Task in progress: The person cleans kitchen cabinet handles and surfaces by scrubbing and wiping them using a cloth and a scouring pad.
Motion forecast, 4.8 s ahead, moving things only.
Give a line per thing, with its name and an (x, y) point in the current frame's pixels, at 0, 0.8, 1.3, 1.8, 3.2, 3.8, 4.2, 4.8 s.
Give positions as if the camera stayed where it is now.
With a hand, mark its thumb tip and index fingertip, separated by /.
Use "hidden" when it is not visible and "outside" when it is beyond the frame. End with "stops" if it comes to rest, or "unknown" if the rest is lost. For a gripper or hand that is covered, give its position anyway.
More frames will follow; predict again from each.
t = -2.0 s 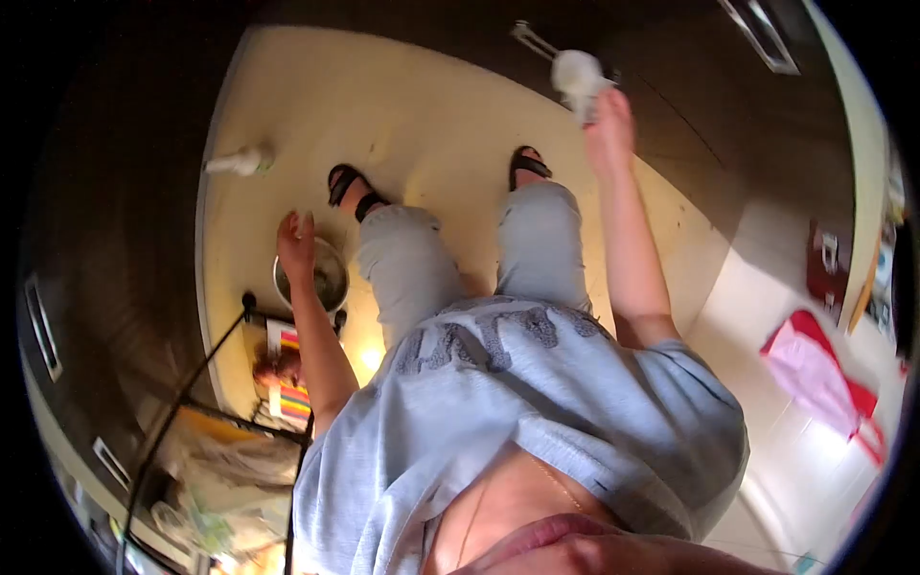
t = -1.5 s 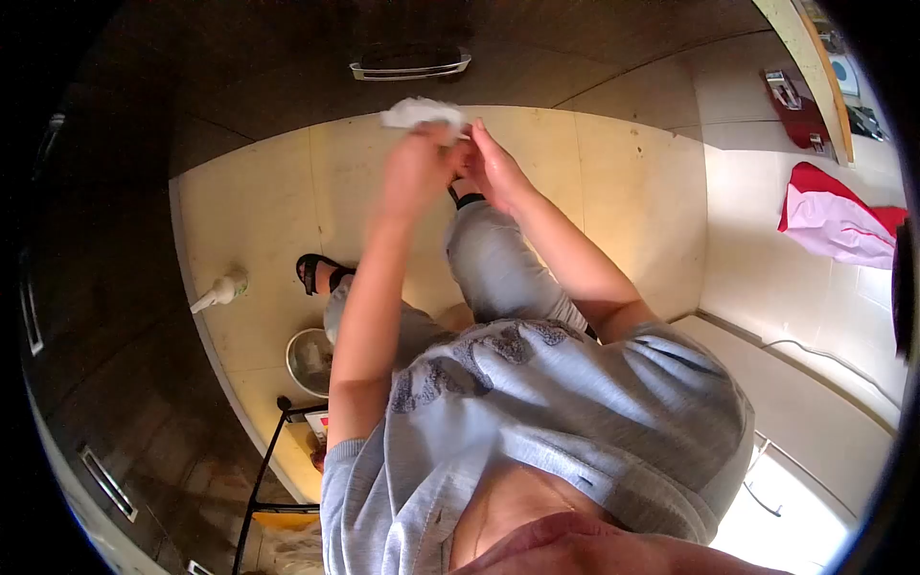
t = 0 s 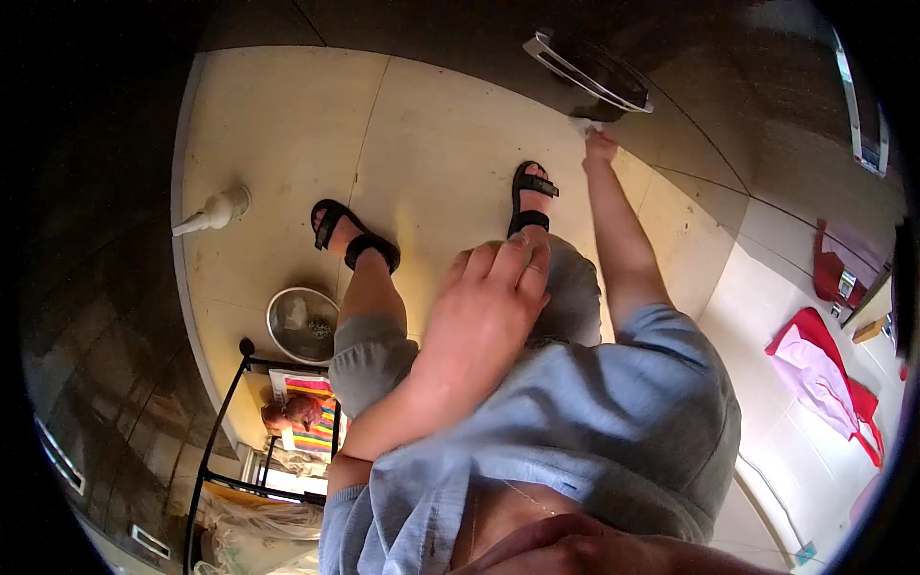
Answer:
white cloth: (586, 129) (581, 178) (297, 339) (305, 315) (299, 341) (294, 338) (281, 358) (323, 272)
left hand: (533, 301)/(541, 247) (580, 244)/(582, 197) (286, 329)/(271, 311) (311, 301)/(307, 308) (284, 343)/(292, 337) (279, 339)/(292, 341) (259, 352)/(274, 366) (283, 264)/(305, 233)
right hand: (586, 126)/(587, 123) (592, 182)/(561, 153) (313, 303)/(304, 278) (394, 211)/(389, 207) (391, 221)/(385, 218) (387, 226)/(381, 227) (396, 226)/(389, 227) (371, 276)/(358, 256)

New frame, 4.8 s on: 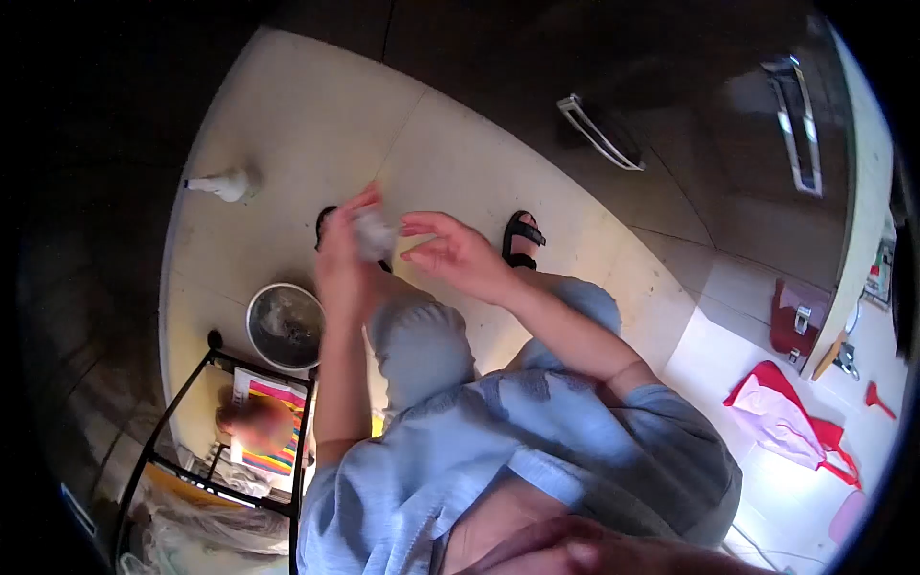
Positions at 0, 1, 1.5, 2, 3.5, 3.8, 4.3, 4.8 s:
white cloth: (374, 234) (648, 322) (660, 280) (653, 191) (607, 178) (506, 112) (569, 151) (561, 149)
left hand: (341, 214)/(365, 196) (638, 347)/(622, 327) (671, 359)/(684, 327) (622, 282)/(629, 248) (552, 316)/(561, 265) (536, 308)/(543, 261) (529, 304)/(534, 256) (517, 296)/(519, 253)
right hand: (421, 245)/(408, 228) (675, 314)/(669, 307) (678, 282)/(677, 273) (675, 199)/(661, 201) (618, 179)/(618, 178) (533, 120)/(534, 110) (566, 159)/(567, 153) (557, 153)/(559, 152)

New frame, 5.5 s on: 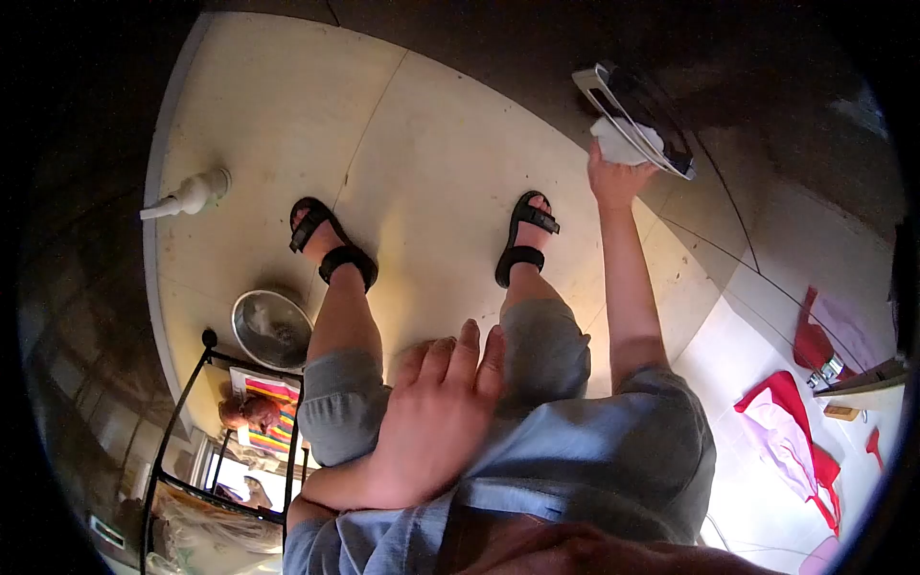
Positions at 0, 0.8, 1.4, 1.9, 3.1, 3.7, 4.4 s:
white cloth: (625, 139) (535, 93) (464, 41) (409, 37) (337, 11) outside outside
left hand: (488, 389)/(492, 329) (472, 385)/(467, 330) (421, 404)/(415, 344) (360, 400)/(350, 345) (338, 406)/(325, 351) (383, 456)/(361, 402) (429, 479)/(433, 431)
right hand: (596, 129)/(610, 115) (514, 98)/(520, 76) (451, 74)/(460, 53) (419, 75)/(429, 58) (361, 37)/(347, 12) outside (353, 1)/outside

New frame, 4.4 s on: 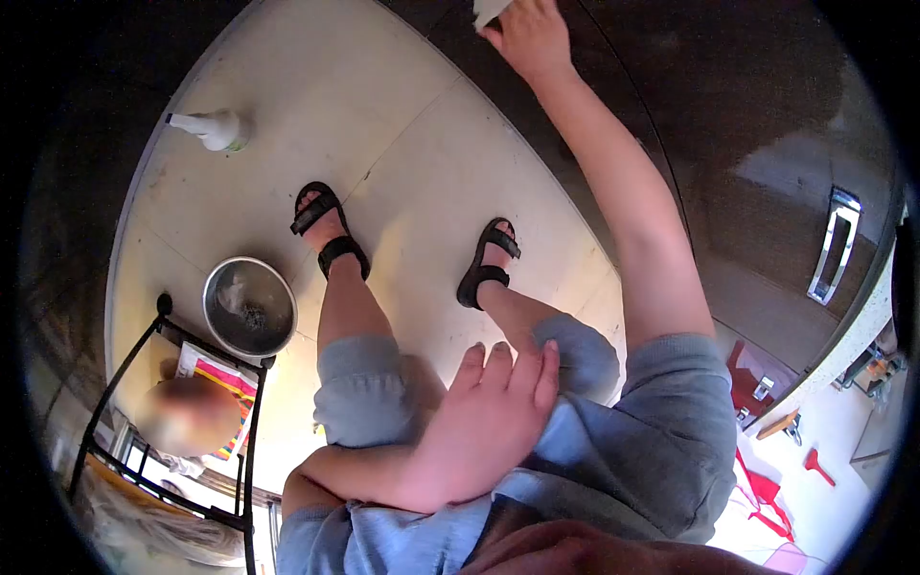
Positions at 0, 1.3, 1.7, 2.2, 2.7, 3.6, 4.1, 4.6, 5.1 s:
white cloth: (490, 11) (603, 137) (659, 221) (658, 209) (677, 205) (598, 299) (482, 232) (483, 280) outside
black metal shelf rack: (172, 489) (172, 489) (172, 489) (172, 489) (172, 489) (172, 489) (172, 489) (172, 489) (197, 559)
left hand: (526, 403)/(545, 347) (559, 404)/(578, 357) (558, 404)/(577, 353) (557, 396)/(573, 346) (546, 401)/(564, 355) (336, 384)/(318, 383) (357, 390)/(364, 397) (324, 397)/(331, 393) (239, 571)/(232, 553)
right hand: (495, 32)/(500, 3) (610, 166)/(600, 141) (658, 243)/(656, 223) (663, 196)/(659, 191) (682, 202)/(675, 204) (622, 292)/(595, 289) (491, 225)/(480, 234) (503, 263)/(475, 239) outside

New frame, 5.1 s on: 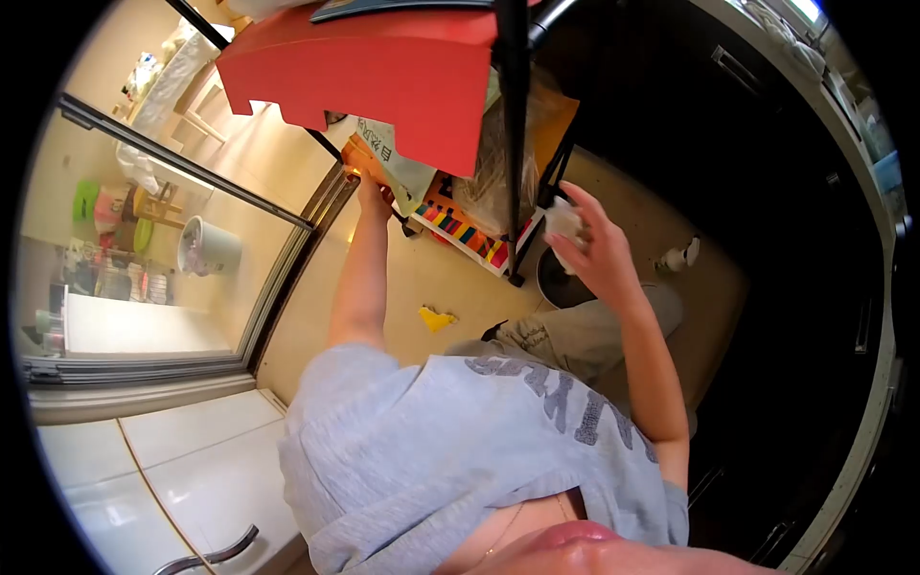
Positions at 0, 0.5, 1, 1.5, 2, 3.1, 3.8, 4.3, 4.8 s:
white cloth: (562, 226) hidden hidden hidden hidden (763, 378) (757, 353) (758, 349) (753, 358)
round metal bowl: (565, 282) (565, 282) (565, 282) (565, 282) (565, 282) (612, 271) (609, 228) (614, 197) (614, 195)
black metal shelf rack: (453, 144) (439, 110) (430, 118) (439, 123) (440, 116) (511, 132) stops
left hand: (362, 168)/(376, 173) (370, 144)/(379, 141) (369, 150)/(377, 148) (369, 159)/(375, 158) (373, 149)/(379, 149) (591, 273)/(576, 279) (589, 247)/(590, 251) (602, 219)/(610, 227) (610, 339)/(602, 338)
right hand: (554, 235)/(566, 191) (490, 228)/(504, 217) (481, 232)/(493, 220) (497, 235)/(506, 224) (575, 237)/(581, 236) (780, 379)/(775, 376) (772, 354)/(767, 352) (769, 350)/(764, 346) (764, 357)/(757, 356)

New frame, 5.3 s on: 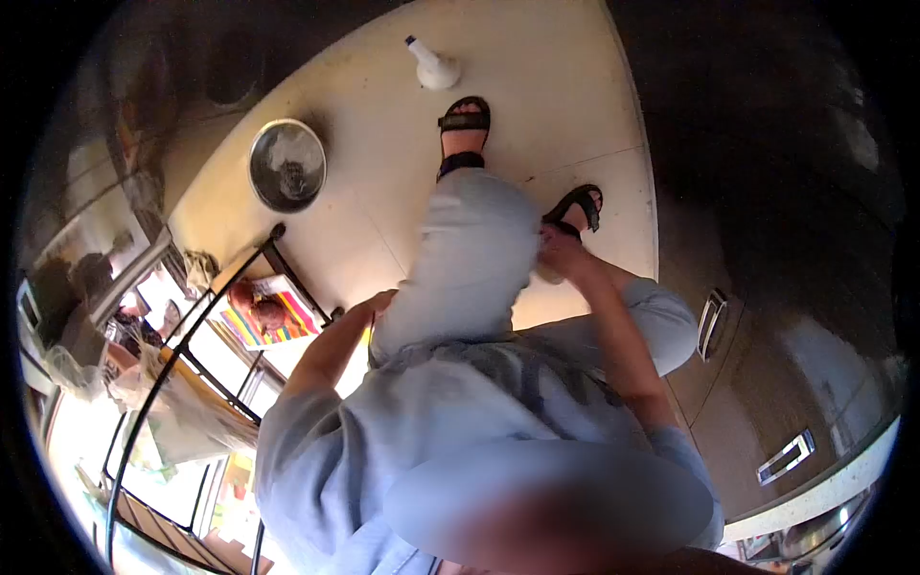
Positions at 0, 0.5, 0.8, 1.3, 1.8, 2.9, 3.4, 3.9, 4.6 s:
white cloth: (548, 267) (543, 290) (538, 315) (513, 415) (733, 394) hidden hidden hidden (561, 144)
left hand: (417, 302)/(410, 315) (393, 323)/(390, 335) (355, 239)/(362, 247) (495, 380)/(520, 335) (699, 413)/(757, 371) (735, 205)/(834, 117) (648, 103)/(699, 38) (577, 87)/(610, 31) (280, 190)/(283, 192)
right hand: (529, 257)/(531, 231) (495, 286)/(490, 271) (486, 259)/(489, 246) (531, 489)/(526, 425) (731, 358)/(729, 277) unknown

